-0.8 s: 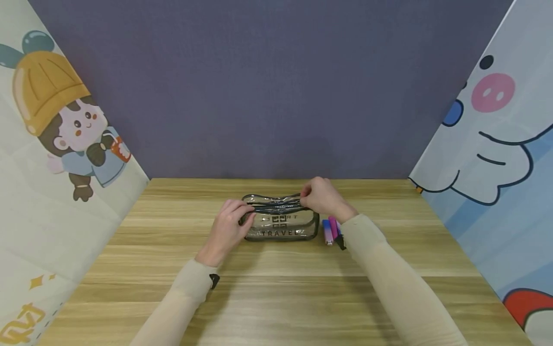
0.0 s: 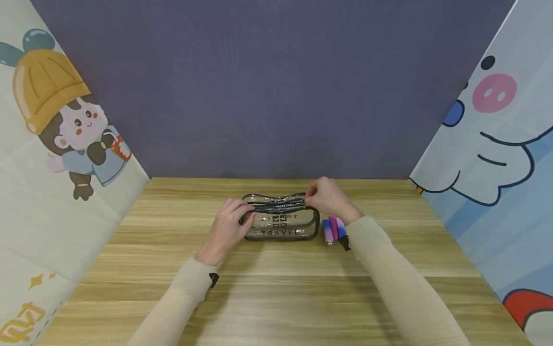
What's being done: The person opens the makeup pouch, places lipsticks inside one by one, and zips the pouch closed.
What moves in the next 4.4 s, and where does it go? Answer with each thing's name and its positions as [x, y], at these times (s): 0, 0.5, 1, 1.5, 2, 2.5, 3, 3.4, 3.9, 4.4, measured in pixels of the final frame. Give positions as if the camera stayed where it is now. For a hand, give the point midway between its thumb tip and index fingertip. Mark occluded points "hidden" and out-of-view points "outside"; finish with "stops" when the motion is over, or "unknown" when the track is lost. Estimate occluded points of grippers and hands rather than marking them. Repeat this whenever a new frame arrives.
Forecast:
right hand: [310, 201] [314, 202] [318, 202] [320, 201] [323, 203] [324, 205] [325, 206] [325, 208] stops

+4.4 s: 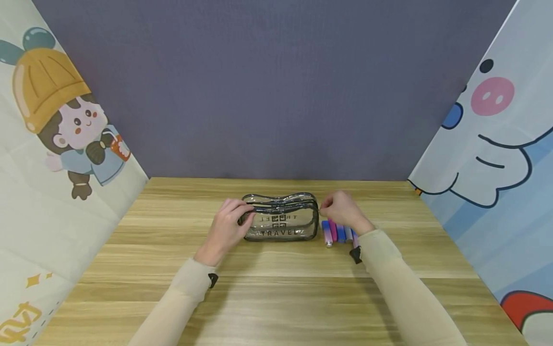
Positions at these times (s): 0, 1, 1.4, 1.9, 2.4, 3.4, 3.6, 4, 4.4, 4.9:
right hand: [326, 213] [325, 218] [325, 218] [325, 220] [324, 220] [329, 217] [333, 217] [342, 218] [357, 218] [374, 226]

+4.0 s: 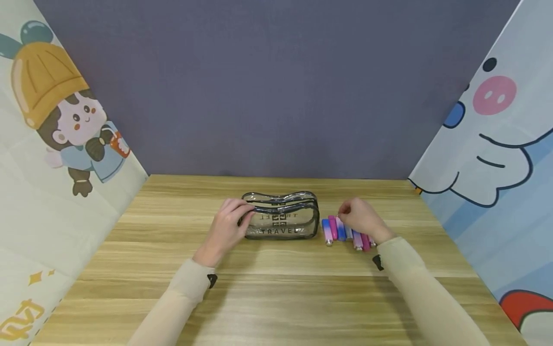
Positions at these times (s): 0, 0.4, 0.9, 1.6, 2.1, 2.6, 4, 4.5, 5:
transparent lipstick tube: hidden [381, 242] [381, 242] [381, 240] [383, 238] [382, 237] [361, 212] [353, 206] [344, 201]
right hand: [343, 216] [357, 216] [375, 224] [382, 233] [384, 236] [381, 231] [361, 203] [354, 198] [345, 193]

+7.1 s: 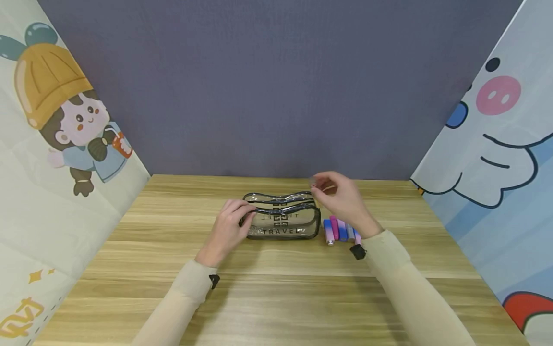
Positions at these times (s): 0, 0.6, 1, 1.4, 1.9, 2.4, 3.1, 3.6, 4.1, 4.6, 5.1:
transparent lipstick tube: [314, 191] [308, 190] [301, 191] [297, 192] [293, 193] [289, 196] [286, 199] [282, 203] [278, 206] [277, 209] hidden
right hand: [315, 186] [308, 185] [302, 186] [298, 186] [294, 188] [291, 190] [287, 196] [284, 197] [281, 200] stops

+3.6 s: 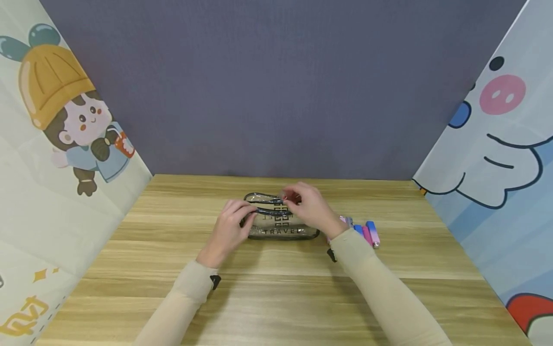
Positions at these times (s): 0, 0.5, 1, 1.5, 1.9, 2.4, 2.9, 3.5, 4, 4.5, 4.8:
right hand: [285, 197] [282, 200] [280, 201] [281, 202] [284, 202] [292, 205] [307, 201] [330, 205] [343, 212] [355, 218] [361, 221]

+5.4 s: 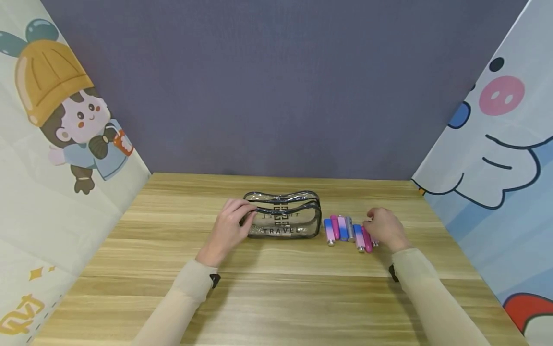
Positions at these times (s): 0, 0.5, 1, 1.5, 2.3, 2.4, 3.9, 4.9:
blue and pink gradient lipstick: [373, 237] [373, 234] [375, 232] [375, 229] [375, 227] [375, 226] [365, 212] [348, 197]
right hand: [371, 220] [376, 232] [379, 237] [379, 228] [377, 227] [377, 226] [367, 209] [350, 193]

